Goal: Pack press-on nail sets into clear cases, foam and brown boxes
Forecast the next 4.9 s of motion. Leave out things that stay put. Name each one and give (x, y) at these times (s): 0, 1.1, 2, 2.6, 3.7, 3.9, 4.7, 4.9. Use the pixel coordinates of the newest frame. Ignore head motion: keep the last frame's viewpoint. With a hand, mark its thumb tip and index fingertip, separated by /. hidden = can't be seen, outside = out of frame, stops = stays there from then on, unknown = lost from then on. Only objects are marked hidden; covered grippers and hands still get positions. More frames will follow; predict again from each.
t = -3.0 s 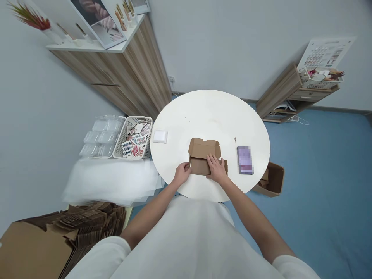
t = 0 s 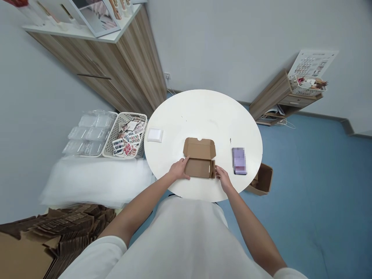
brown cardboard mailer box: (199, 160) (201, 160) (204, 157) (209, 148) stops
white foam-wrapped packet: (155, 135) (155, 135) (155, 135) (155, 135) (155, 135) (155, 135) (162, 143) (168, 144)
left hand: (191, 180)/(190, 157) (193, 181)/(192, 158) (193, 174)/(193, 162) (197, 165)/(197, 153) (155, 148)/(150, 144) (153, 143)/(147, 137) (157, 145)/(157, 144) (162, 148)/(161, 146)
right hand: (218, 167)/(214, 166) (212, 171)/(213, 168) (215, 171)/(216, 165) (222, 162)/(221, 157) (174, 158)/(174, 156) (164, 145)/(166, 143) (167, 144)/(169, 142) (172, 148)/(175, 145)

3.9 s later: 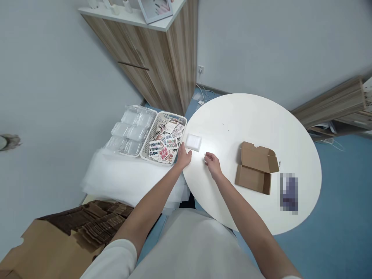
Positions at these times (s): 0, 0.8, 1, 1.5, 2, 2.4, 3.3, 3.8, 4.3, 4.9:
brown cardboard mailer box: (256, 169) (256, 169) (256, 169) (256, 169) (256, 169) (256, 169) (253, 171) (238, 173) (240, 173) (245, 170)
white foam-wrapped packet: (193, 142) (201, 152) (209, 157) (256, 175) (254, 177) (253, 177) (238, 181) stops
left hand: (192, 151)/(186, 143) (195, 154)/(195, 152) (203, 160)/(202, 157) (246, 177)/(244, 172) (245, 180)/(246, 174) (245, 182)/(245, 184) (237, 182)/(236, 174) (221, 184)/(221, 176) (222, 156)/(221, 159) (227, 150)/(232, 156)
right hand: (206, 157)/(206, 153) (206, 155)/(208, 152) (215, 163)/(217, 159) (262, 183)/(262, 179) (260, 185)/(257, 181) (258, 186)/(253, 179) (263, 190)/(264, 183) (248, 190)/(250, 184) (272, 173)/(261, 170) (279, 164)/(258, 163)

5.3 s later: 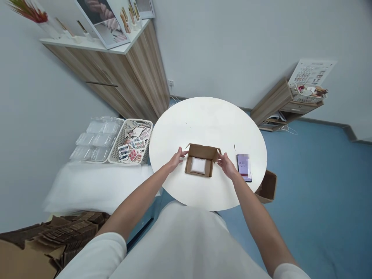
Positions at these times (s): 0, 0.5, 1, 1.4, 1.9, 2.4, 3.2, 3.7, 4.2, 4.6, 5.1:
brown cardboard mailer box: (201, 160) (200, 166) (199, 170) (198, 170) (199, 171) (203, 168) (204, 171) (202, 171) (202, 173) (204, 172) (207, 175)
left hand: (180, 148)/(190, 151) (185, 162)/(188, 164) (185, 172)/(182, 170) (186, 173)/(183, 167) (187, 181)/(188, 167) (193, 167)/(193, 162) (190, 166)/(192, 166) (188, 170)/(189, 165) (188, 173)/(190, 166) (196, 177)/(192, 166) (200, 180)/(193, 170)
right hand: (226, 153)/(215, 153) (223, 166)/(214, 165) (212, 175)/(215, 172) (210, 177)/(214, 172) (208, 188)/(213, 173) (218, 171)/(216, 164) (219, 170)/(214, 169) (218, 177)/(216, 170) (216, 179)/(215, 170) (217, 180)/(218, 170) (219, 182)/(222, 174)

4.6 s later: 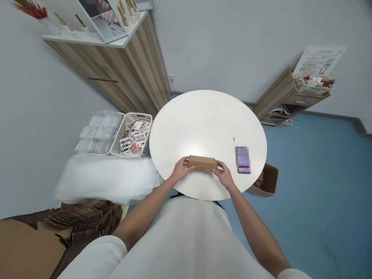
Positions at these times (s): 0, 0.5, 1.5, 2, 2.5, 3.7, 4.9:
brown cardboard mailer box: (202, 164) (206, 166) (207, 174) (256, 188) (318, 190) hidden hidden
left hand: (194, 168)/(190, 157) (198, 171)/(191, 162) (200, 174)/(196, 166) (249, 189)/(244, 175) (312, 194)/(304, 180) (175, 184)/(173, 176) (128, 151)/(125, 148)
right hand: (214, 170)/(216, 161) (217, 173)/(220, 165) (217, 178)/(220, 171) (269, 195)/(269, 190) (330, 205)/(330, 202) (192, 173)/(191, 171) (134, 151)/(134, 146)

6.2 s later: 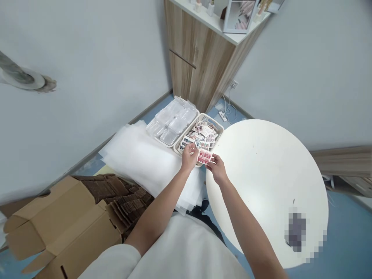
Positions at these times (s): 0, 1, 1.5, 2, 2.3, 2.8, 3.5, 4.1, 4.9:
pink press-on nail card: (204, 157) (279, 234) (272, 217) (262, 213) (257, 210) (242, 196) (219, 176) (221, 174) (221, 163)
left hand: (198, 150)/(194, 144) (268, 221)/(267, 220) (260, 211)/(254, 205) (255, 205)/(252, 202) (250, 201)/(247, 197) (232, 200)/(238, 184) (212, 181)/(216, 169) (212, 189)/(216, 179) (214, 177)/(216, 165)
right hand: (208, 163)/(209, 155) (284, 227)/(277, 215) (278, 220)/(271, 213) (261, 224)/(267, 204) (257, 221)/(262, 202) (241, 206)/(247, 190) (219, 185)/(224, 173) (218, 190)/(221, 180) (218, 177)/(220, 169)

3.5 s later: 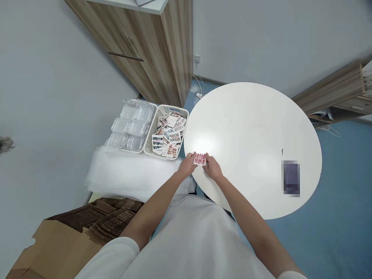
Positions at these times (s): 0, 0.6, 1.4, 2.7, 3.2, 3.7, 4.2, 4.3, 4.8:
pink press-on nail card: (200, 159) (200, 157) (197, 146) stops
clear plastic case: hidden hidden hidden hidden hidden (133, 128) (138, 129) (137, 130) (153, 157)
left hand: (196, 165)/(197, 153) (197, 173)/(198, 162) (196, 162)/(194, 149) (173, 187)/(164, 172) (126, 156)/(125, 151) (133, 135)/(128, 133) (137, 135)/(132, 134) (137, 134)/(132, 134) (146, 160)/(142, 153)
right hand: (204, 166)/(206, 153) (203, 172)/(203, 161) (200, 160)/(200, 151) (181, 177)/(173, 169) (140, 150)/(143, 137) (141, 133)/(144, 123) (141, 137)/(144, 126) (139, 138)/(143, 128) (159, 161)/(167, 151)

